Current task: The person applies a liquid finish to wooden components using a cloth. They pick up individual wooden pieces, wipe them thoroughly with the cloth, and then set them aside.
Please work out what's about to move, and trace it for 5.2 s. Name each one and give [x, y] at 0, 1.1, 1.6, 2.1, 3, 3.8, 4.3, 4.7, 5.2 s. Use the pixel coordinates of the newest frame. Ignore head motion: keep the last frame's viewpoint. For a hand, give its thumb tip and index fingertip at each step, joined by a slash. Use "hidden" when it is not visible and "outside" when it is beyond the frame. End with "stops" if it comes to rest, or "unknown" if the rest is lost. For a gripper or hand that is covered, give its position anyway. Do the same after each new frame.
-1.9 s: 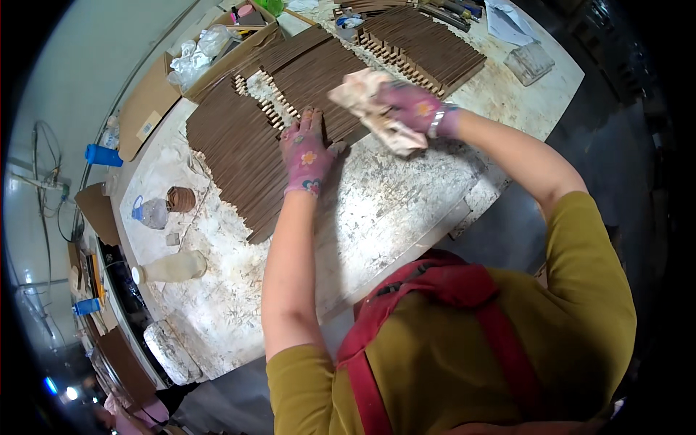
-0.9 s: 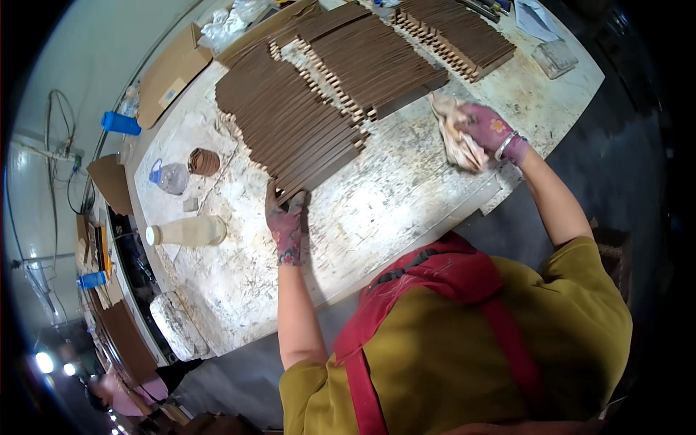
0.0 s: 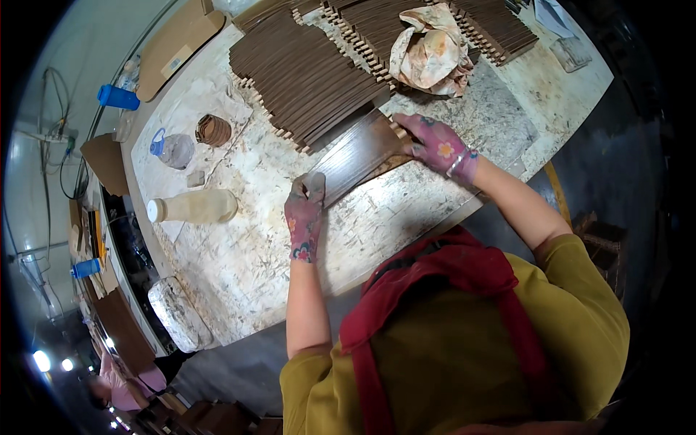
stained white cloth: [431, 50] [431, 50] [431, 50] [431, 50] [431, 50] [431, 50] [431, 50] [431, 50] [434, 31]
small stack of brown wooden slats: [355, 158] [360, 157] [366, 193] [366, 193] [382, 200] [359, 195] [333, 152] [332, 154] [335, 144]
left hand: [323, 181]/[308, 179] [353, 193]/[330, 149] [335, 145]/[302, 108] [337, 154]/[314, 112] [366, 221]/[360, 178] [297, 223]/[329, 223] [271, 176]/[298, 173] [269, 178]/[279, 170] [270, 214]/[256, 197]
right hand: [404, 154]/[397, 115] [390, 152]/[378, 123] [365, 134]/[349, 95] [351, 112]/[330, 99] [396, 211]/[377, 187] [397, 141]/[388, 146] [367, 110]/[354, 106] [414, 118]/[414, 96] [454, 18]/[452, 2]

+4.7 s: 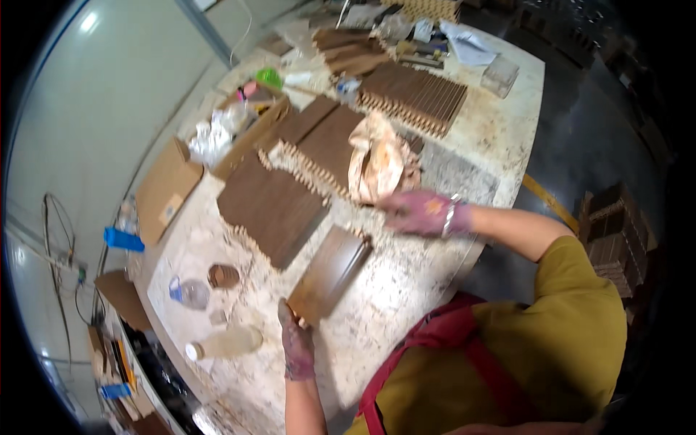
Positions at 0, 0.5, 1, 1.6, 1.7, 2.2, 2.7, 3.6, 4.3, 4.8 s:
stained white cloth: [381, 161] [378, 133] [352, 135] stops
small sanding block: [219, 316] [219, 316] [219, 316] [219, 316] [219, 316] [219, 316] [219, 316] [251, 224] [235, 235] [266, 215]
plastic bottle with white cap: [226, 344] [226, 344] [226, 344] [226, 344] [226, 344] [218, 375] [199, 353] stops
small stack of brown wooden slats: [328, 275] [327, 271] [327, 271] [325, 267] [332, 263] [329, 273] [339, 261] stops
left hand: [281, 309]/[288, 298] [290, 339]/[274, 327] [269, 371]/[268, 368] [202, 337]/[171, 326] [212, 330]/[187, 319] [213, 362]/[198, 358] [186, 353]/[179, 345] [192, 344]/[179, 342] [231, 349]/[225, 345] [222, 294]/[205, 278]
right hand: [384, 228]/[379, 204] [389, 114]/[383, 98] [365, 153]/[355, 130] [369, 262]/[356, 243] [374, 263]/[358, 242] [314, 317]/[295, 305] [225, 318]/[218, 304] [247, 217]/[245, 213] [242, 220]/[241, 232] [271, 204]/[264, 213]

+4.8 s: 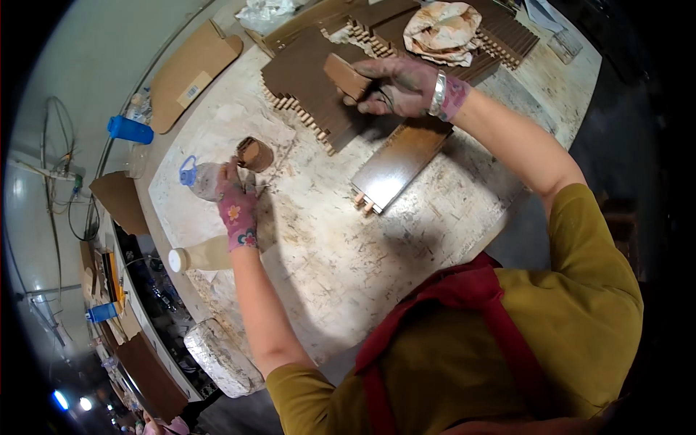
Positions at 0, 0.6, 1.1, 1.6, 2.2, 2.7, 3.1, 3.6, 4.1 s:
small sanding block: [347, 77] [353, 93] [448, 85] [429, 103] [482, 135] [406, 192] [476, 107] [397, 164] [360, 177]
left hand: [250, 181]/[233, 159] [268, 158]/[257, 143] [411, 174]/[392, 134] [413, 166]/[401, 129] [399, 149]/[387, 119] [389, 145]/[384, 120] [393, 143]/[382, 120] [456, 157]/[440, 129] [455, 164]/[433, 134]
right hand: [360, 64]/[342, 76] [373, 80]/[344, 86] [458, 85]/[440, 79] [431, 105]/[425, 94] [486, 149]/[474, 129] [423, 193]/[406, 189] [482, 122]/[474, 102] [427, 166]/[400, 153] [373, 170]/[354, 179]

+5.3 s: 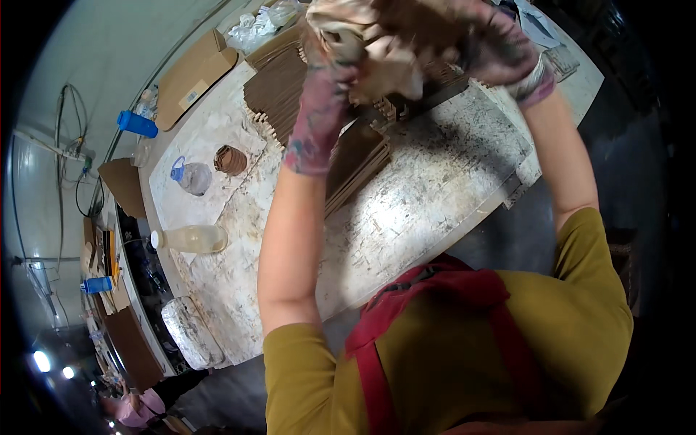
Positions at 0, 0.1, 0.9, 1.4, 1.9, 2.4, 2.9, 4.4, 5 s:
stained white cloth: [372, 43] [367, 63] [361, 172] [331, 174] [302, 138] [364, 146] [376, 146] [353, 207] [321, 122]
small sanding block: [419, 27] [398, 79] [326, 107] [325, 106] [260, 241] hidden hidden [380, 125] [337, 212]
left hand: [362, 62]/[320, 27] [308, 73]/[307, 47] [338, 213]/[344, 180] [324, 219]/[311, 191] [280, 174]/[292, 130] [384, 120]/[379, 101] [394, 149]/[385, 124] [346, 214]/[342, 184] [336, 119]/[330, 109]
right hand: [462, 13]/[414, 7] [480, 59]/[414, 37] [340, 99]/[328, 101] [339, 98]/[327, 101] [275, 247]/[257, 231] [265, 231]/[252, 225] [273, 244]/[263, 230] [384, 127]/[385, 116] [352, 220]/[329, 206]

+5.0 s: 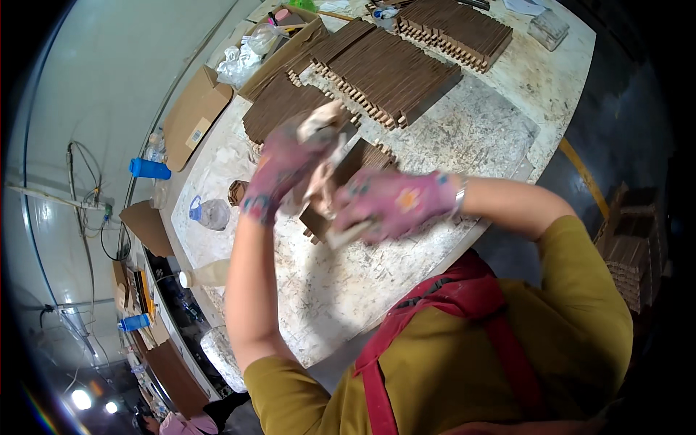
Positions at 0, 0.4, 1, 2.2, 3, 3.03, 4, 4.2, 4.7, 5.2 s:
stained white cloth: [324, 141] [349, 142] [309, 253] [319, 260] [402, 216] [402, 216] [398, 206] [403, 194] hidden hidden
small sanding block: [348, 234] [330, 242] [347, 133] [378, 131] [409, 167] [413, 169] [295, 177] [320, 153] [315, 165] [311, 177]
left hand: [333, 141]/[327, 131] [347, 122]/[343, 120] [318, 234]/[309, 209] [316, 264]/[313, 246] [393, 240]/[372, 193] [393, 240]/[372, 193] [389, 222]/[374, 192] [382, 203]/[379, 187] [402, 186]/[392, 167] [396, 189]/[397, 199]
right hand: [363, 240]/[340, 228] [341, 248]/[323, 239] [355, 130]/[344, 125] [394, 125]/[379, 116] [409, 172]/[408, 155] [414, 172]/[411, 155] [300, 179]/[297, 169] [321, 148]/[319, 143] [330, 212]/[321, 202] [320, 181]/[316, 167]

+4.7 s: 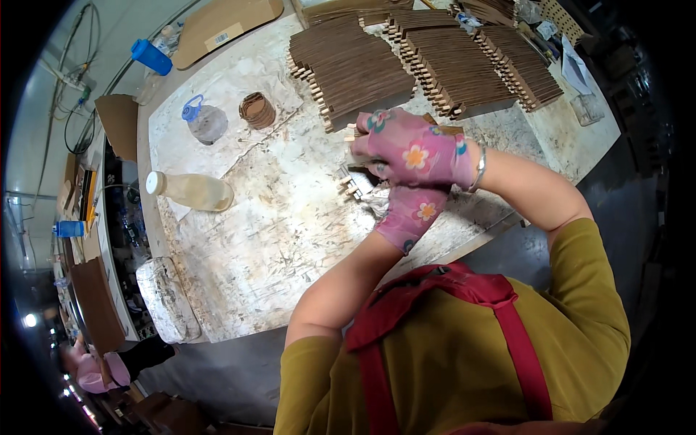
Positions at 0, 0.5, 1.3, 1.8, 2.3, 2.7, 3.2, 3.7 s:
stained white cloth: hidden hidden [374, 154] [327, 153] [267, 142] [446, 166] [374, 88] [311, 114]
small sanding block: [374, 110] [364, 119] [475, 89] [424, 112] [386, 155] [359, 176] [330, 199] [346, 201]
glossy brown wooden slat: [391, 146] [386, 151] [431, 143] [402, 146] [435, 135] [424, 141] [412, 147] [414, 156]
left hand: [444, 168]/[440, 147] [439, 169]/[433, 179] [405, 151]/[385, 123] [342, 118]/[329, 95] [278, 104]/[264, 82] [463, 160]/[474, 142] [402, 63]/[399, 56] [328, 73]/[320, 64]
right hand: [373, 162]/[365, 149] [375, 127]/[371, 112] [487, 95]/[470, 84] [443, 114]/[424, 105] [398, 165]/[386, 147] [342, 206]/[322, 196] [340, 209]/[327, 190] [356, 212]/[337, 192]

